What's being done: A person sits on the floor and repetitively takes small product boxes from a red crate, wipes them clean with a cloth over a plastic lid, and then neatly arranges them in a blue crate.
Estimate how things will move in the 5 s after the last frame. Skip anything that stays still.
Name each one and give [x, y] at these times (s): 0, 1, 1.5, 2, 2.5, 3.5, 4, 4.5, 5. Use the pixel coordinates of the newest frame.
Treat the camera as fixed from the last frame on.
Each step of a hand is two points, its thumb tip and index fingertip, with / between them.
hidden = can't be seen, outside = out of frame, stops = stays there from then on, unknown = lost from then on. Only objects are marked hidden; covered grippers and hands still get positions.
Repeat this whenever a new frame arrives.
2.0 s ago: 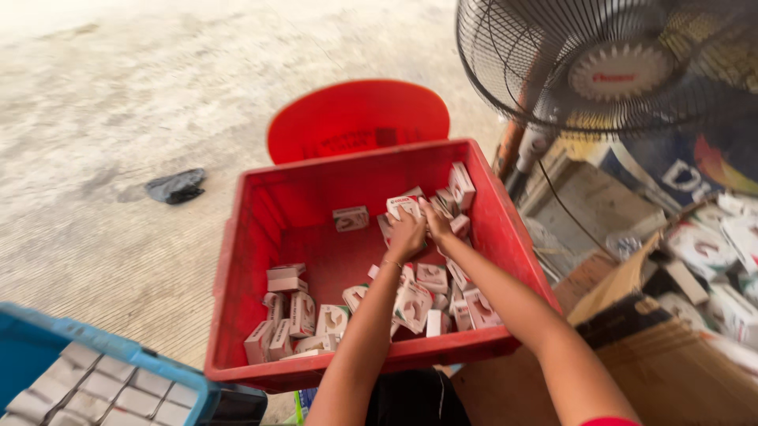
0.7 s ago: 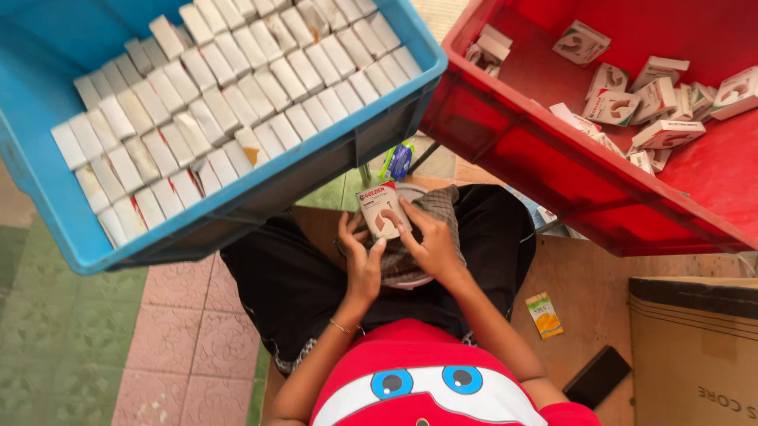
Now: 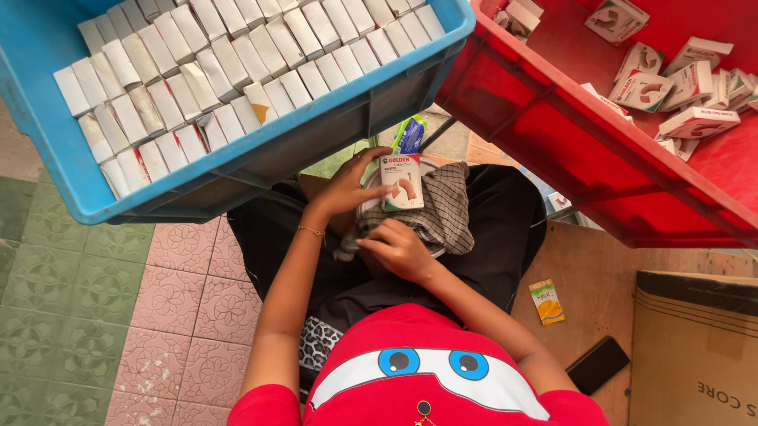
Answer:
grey checked cloth: [441, 211] [462, 197] [458, 190] [456, 194] [459, 189] [455, 181] [453, 191] [464, 183] [463, 187]
left hand: [393, 194]/[391, 150] [402, 229]/[404, 167] [406, 227]/[407, 165] [403, 232]/[407, 170] [405, 229]/[407, 166] stops
right hand: [365, 243]/[362, 242] [412, 215]/[414, 184] [409, 220]/[418, 192] [399, 226]/[408, 198] [402, 224]/[408, 183] [415, 201]/[412, 170] [394, 235]/[385, 205] [412, 200]/[414, 173] [394, 216]/[389, 202]

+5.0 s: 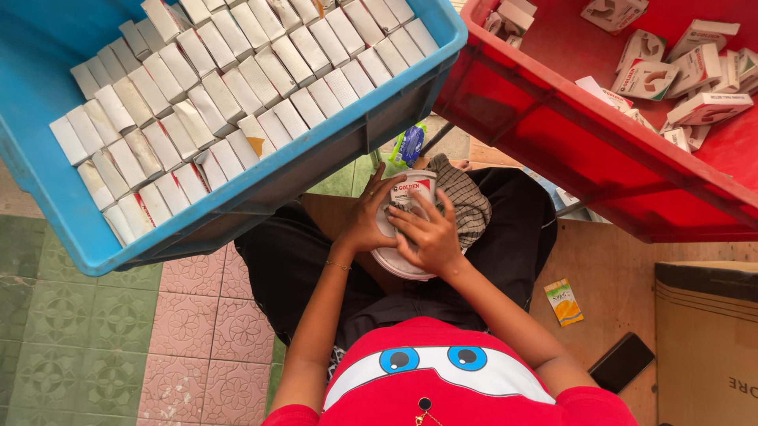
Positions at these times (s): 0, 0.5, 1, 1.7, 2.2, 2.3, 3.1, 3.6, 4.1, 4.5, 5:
right hand: [395, 235]/[388, 220] [411, 240]/[403, 217] [404, 214]/[406, 184] [391, 237]/[390, 203] [409, 232]/[408, 198] [403, 234]/[405, 199] [392, 253]/[385, 223] [418, 220]/[408, 200] [402, 250]/[395, 225] [400, 237]/[391, 214] [408, 232]/[405, 207]

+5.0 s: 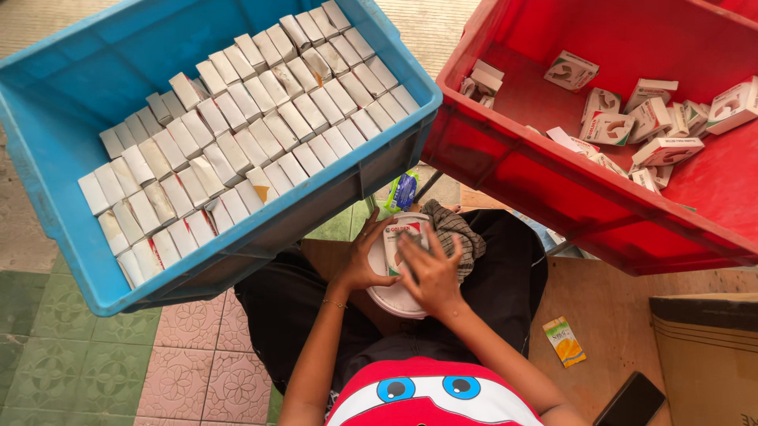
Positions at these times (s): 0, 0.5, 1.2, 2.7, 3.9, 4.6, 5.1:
small white and red product box: [402, 246] [402, 245] [401, 248] [407, 248] [408, 261] [402, 267] [399, 263]
grey checked cloth: [456, 234] [458, 233] [461, 237] [455, 238] [439, 231] [433, 234] [446, 231]
left hand: [398, 283]/[393, 218] [401, 283]/[394, 218] [402, 283]/[395, 220] [411, 282]/[408, 223] [413, 288]/[410, 230] [404, 297]/[400, 235] [395, 298]/[394, 239]
right hand: [400, 267]/[396, 244] [407, 272]/[402, 246] [406, 257]/[404, 232] [420, 296]/[403, 274] [417, 278]/[405, 253] [411, 284]/[397, 259] [400, 305]/[394, 275]

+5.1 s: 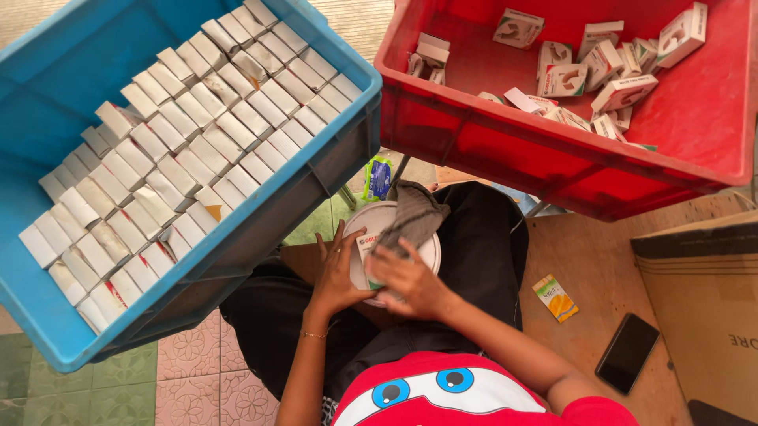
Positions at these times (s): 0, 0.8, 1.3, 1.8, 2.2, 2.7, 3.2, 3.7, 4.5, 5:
small white and red product box: [373, 257] [386, 250] [388, 254] [381, 244] [373, 234] [369, 239] [374, 234] [371, 236] stops
grey checked cloth: [413, 217] [409, 212] [409, 213] [428, 242] [411, 240] [407, 240] [414, 240] [418, 239] [422, 237] [422, 232]
left hand: [375, 293]/[363, 234] [399, 280]/[389, 242] [397, 286]/[389, 239] [389, 277]/[367, 221] [373, 273]/[356, 212] [380, 273]/[360, 217] stops
right hand: [379, 299]/[369, 270] [391, 251]/[384, 238] [407, 245]/[400, 245] [464, 292]/[454, 292] [380, 267]/[362, 256] [376, 251]/[378, 213] [372, 289]/[366, 258] [370, 261]/[374, 258] [375, 248]/[368, 238] [372, 248]/[369, 222]

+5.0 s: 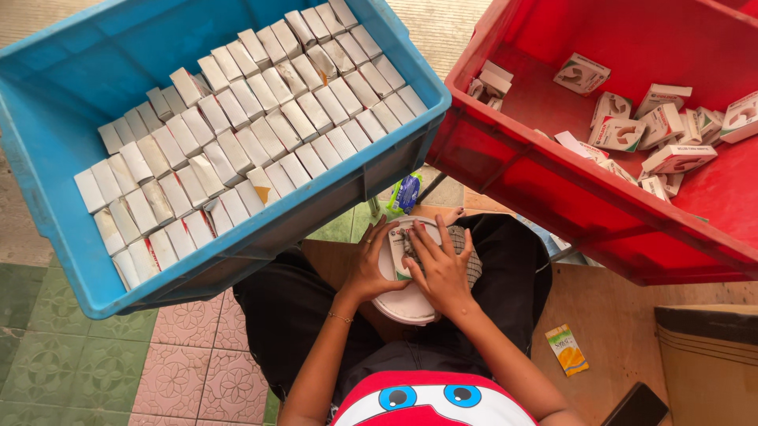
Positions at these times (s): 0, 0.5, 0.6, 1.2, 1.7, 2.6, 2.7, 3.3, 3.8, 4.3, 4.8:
right hand: [406, 258]/[408, 232] [397, 276]/[389, 268] [401, 281]/[390, 256] [395, 276]/[389, 250] [422, 271]/[416, 247] [412, 275]/[402, 255] [419, 265]/[412, 246] [413, 253]/[405, 234] [401, 274]/[393, 255] [410, 269]/[403, 245] [408, 266]/[404, 243]

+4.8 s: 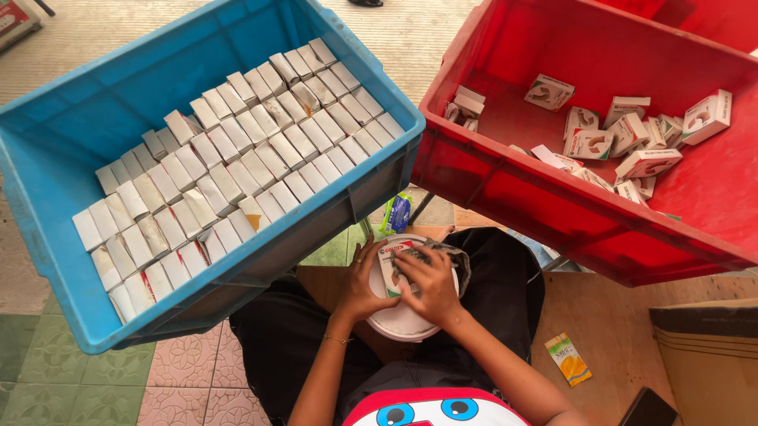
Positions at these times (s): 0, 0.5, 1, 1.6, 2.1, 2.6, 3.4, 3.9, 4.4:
grey checked cloth: [449, 262] [440, 261] [438, 261] [440, 254] [441, 262] [436, 263] [446, 267] [443, 279] [453, 280]
left hand: [400, 300]/[385, 244] [398, 299]/[387, 244] [396, 301]/[386, 245] [399, 300]/[386, 244] [397, 303]/[385, 246] [398, 308]/[385, 249] [419, 306]/[401, 242] [410, 308]/[406, 246] [408, 316]/[399, 253]
right hand: [398, 283]/[392, 262] [390, 316]/[382, 288] [394, 314]/[384, 288] [394, 273]/[384, 257] [402, 284]/[393, 264] [413, 291]/[401, 289] [425, 292]/[427, 287] [425, 327]/[426, 320] [408, 291]/[407, 289]

